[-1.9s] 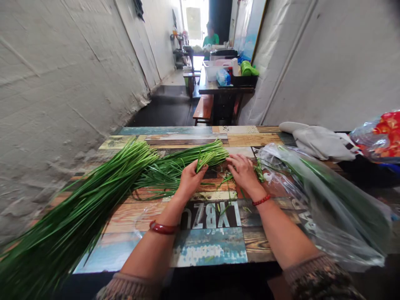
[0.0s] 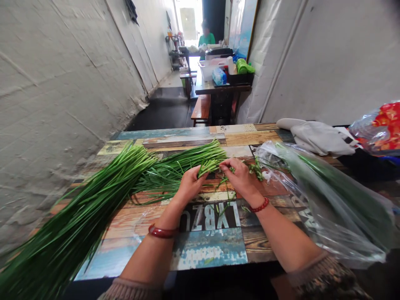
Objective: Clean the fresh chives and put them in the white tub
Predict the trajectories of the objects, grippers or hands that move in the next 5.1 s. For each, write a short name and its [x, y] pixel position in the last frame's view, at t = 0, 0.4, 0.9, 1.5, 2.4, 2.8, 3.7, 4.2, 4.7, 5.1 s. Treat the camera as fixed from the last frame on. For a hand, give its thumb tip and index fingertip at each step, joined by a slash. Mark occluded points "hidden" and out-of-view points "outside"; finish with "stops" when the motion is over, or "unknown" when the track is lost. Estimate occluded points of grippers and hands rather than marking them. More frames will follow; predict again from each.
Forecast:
left hand: [209, 172]/[207, 179] [206, 172]/[206, 177] [204, 167]/[204, 172] [209, 172]/[208, 179] [204, 167]/[206, 168] [204, 167]/[208, 165] [207, 169]/[209, 169] [209, 174]/[207, 179] [210, 174]/[207, 180] [210, 172]/[208, 177]
right hand: [222, 165]/[221, 168] [231, 160]/[226, 159] [227, 164]/[225, 165] [222, 165]/[222, 169] [228, 161]/[226, 164] [226, 163]/[224, 166] [227, 163]/[223, 161] [219, 170]/[218, 159] [220, 171]/[218, 158] [225, 169]/[218, 161]

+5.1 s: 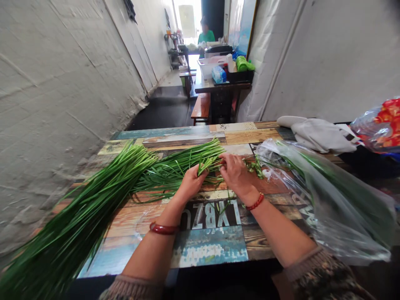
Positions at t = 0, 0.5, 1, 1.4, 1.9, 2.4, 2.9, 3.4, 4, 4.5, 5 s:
thick bunch of green chives: [186, 175] [184, 175] [183, 175] [179, 174] [138, 163] [157, 185] [190, 204] [190, 215] [193, 227] [199, 233] [196, 230]
left hand: [210, 171]/[208, 176] [209, 171]/[208, 175] [208, 170]/[207, 175] [202, 165]/[203, 170] [117, 141]/[131, 149] [101, 152]/[115, 162] [153, 176]/[160, 183] [146, 198]/[153, 204] [158, 202]/[167, 209] [170, 201]/[176, 213] [172, 199]/[178, 212]
right hand: [225, 167]/[218, 159] [224, 164]/[222, 164] [229, 158]/[227, 161] [215, 174]/[209, 162] [215, 181]/[207, 180] [230, 161]/[225, 157] [199, 223]/[199, 205] [254, 193]/[247, 187] [206, 230]/[205, 226] [212, 217]/[211, 219] [197, 235]/[194, 225]

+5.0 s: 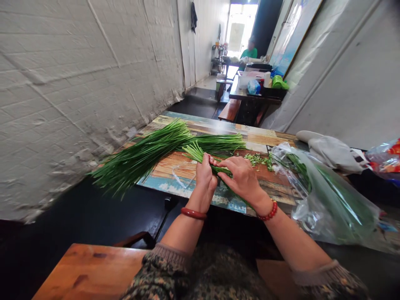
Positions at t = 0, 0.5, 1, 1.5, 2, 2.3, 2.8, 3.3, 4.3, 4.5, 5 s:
thick bunch of green chives: [219, 171] [219, 169] [211, 171] [204, 170] [204, 169] [200, 168] [208, 168] [203, 165] [155, 138] [155, 143] hidden
clear plastic strip: [179, 180] [179, 180] [179, 180] [179, 180] [179, 180] [179, 180] [179, 180] [179, 180] [179, 180] [179, 180] [204, 166]
left hand: [208, 150]/[209, 158] [208, 152]/[210, 158] [188, 150]/[189, 156] [179, 148]/[183, 151] [176, 147]/[182, 151] [172, 148]/[178, 152] [176, 147]/[181, 152] [173, 141]/[179, 147] [179, 134]/[171, 124] [180, 137]/[172, 125] [204, 171]/[203, 173]
right hand: [220, 171]/[219, 166] [218, 167]/[218, 168] [259, 162]/[252, 161] [260, 161]/[252, 154] [242, 175]/[235, 173] [252, 173]/[244, 173] [247, 179]/[244, 166] [237, 174]/[230, 173] [232, 178]/[228, 177] stops

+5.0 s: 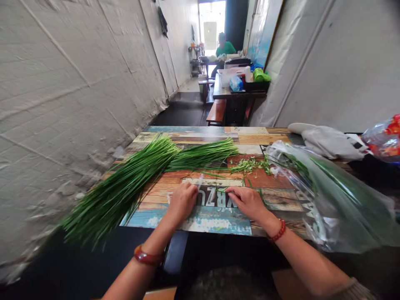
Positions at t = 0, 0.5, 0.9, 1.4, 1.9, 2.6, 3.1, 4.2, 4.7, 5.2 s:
thin bunch of green chives: hidden [213, 168] [207, 161] stops
clear plastic strip: [198, 185] [240, 194] [236, 199] stops
left hand: [197, 192]/[197, 195] [237, 194]/[237, 193] [217, 151]/[219, 153] [225, 162]/[226, 160] [224, 162]/[224, 166] [223, 160]/[222, 165] [224, 163]/[224, 167] [223, 163]/[223, 166] [222, 162]/[222, 166] [219, 160]/[221, 162]
right hand: [231, 194]/[226, 193] [242, 162]/[238, 162] [238, 165]/[236, 166] [238, 160]/[235, 160] [244, 154]/[241, 154] [244, 158]/[242, 160] [234, 164]/[233, 163] [244, 156]/[242, 156] [248, 154]/[246, 159] [245, 157]/[247, 162]

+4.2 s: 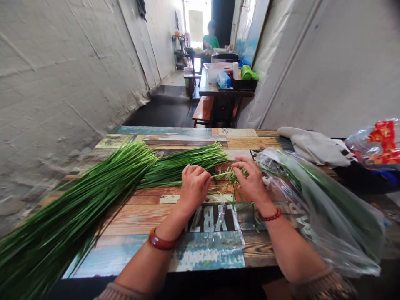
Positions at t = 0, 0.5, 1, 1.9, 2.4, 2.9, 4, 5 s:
thin bunch of green chives: [191, 182] [190, 181] [189, 180] [179, 185] [178, 184] [191, 186] [188, 187] [177, 185]
left hand: [210, 177]/[210, 181] [209, 177]/[209, 181] [205, 174]/[207, 176] [194, 170]/[198, 170] [196, 169]/[201, 168] [212, 181]/[213, 185] [210, 181]/[209, 187] [200, 172]/[204, 171]
right hand: [234, 169]/[232, 169] [239, 167]/[237, 172] [235, 169]/[238, 174] [224, 162]/[221, 162] [222, 177]/[221, 179] [221, 175]/[222, 176] [231, 166]/[228, 163] [224, 170]/[222, 172]

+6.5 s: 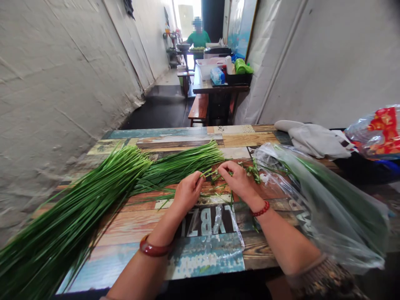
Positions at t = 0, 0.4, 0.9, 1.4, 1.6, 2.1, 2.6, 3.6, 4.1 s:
thin bunch of green chives: [182, 187] [181, 188] [177, 189] [175, 187] [174, 187] [181, 188] stops
left hand: [203, 178]/[202, 185] [202, 178]/[202, 183] [199, 175]/[200, 179] [197, 172]/[199, 175] [194, 171]/[199, 171] [206, 181]/[207, 185] [203, 177]/[201, 185] stops
right hand: [222, 167]/[221, 173] [227, 163]/[224, 168] [223, 164]/[220, 160] [221, 165]/[221, 167] [223, 167]/[221, 169] [217, 174]/[215, 176] [227, 164]/[222, 168] [215, 175]/[215, 174] [230, 162]/[228, 166]

